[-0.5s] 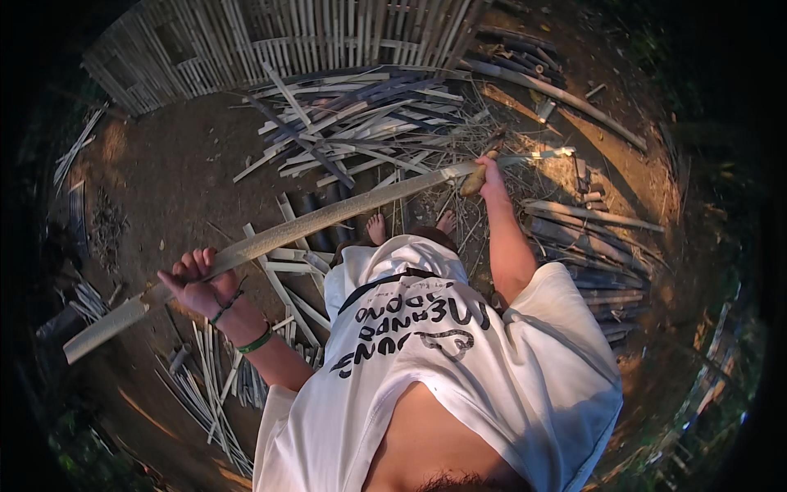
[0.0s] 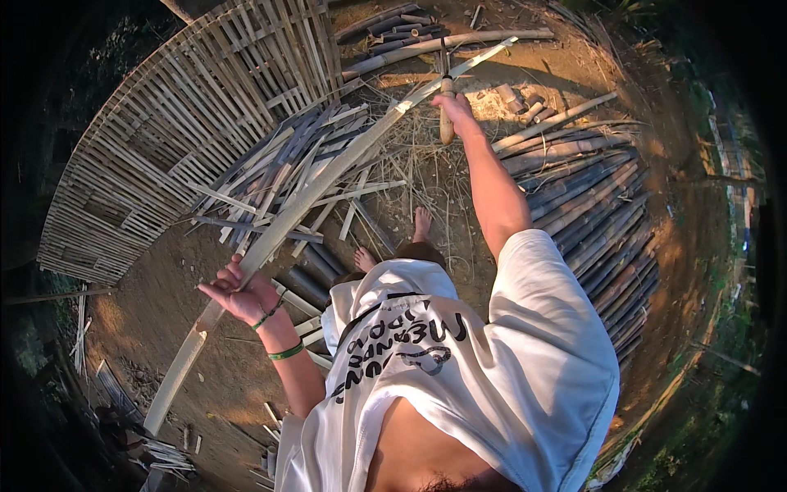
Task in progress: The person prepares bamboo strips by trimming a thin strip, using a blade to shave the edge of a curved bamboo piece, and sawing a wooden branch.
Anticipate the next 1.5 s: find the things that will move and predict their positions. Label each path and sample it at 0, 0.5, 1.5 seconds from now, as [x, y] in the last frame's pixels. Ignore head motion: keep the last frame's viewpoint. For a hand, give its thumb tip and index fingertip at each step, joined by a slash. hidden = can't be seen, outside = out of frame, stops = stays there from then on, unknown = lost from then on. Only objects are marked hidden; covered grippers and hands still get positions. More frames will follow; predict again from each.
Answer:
long pale bamboo strip: [317, 188] [295, 183] [288, 235]
machete with wooden handle: [446, 84] [431, 161] [371, 155]
left hand: [197, 292]/[226, 294] [190, 258]/[224, 267] [197, 310]/[235, 314]
right hand: [434, 102]/[443, 100] [421, 207]/[429, 196] [355, 177]/[364, 173]

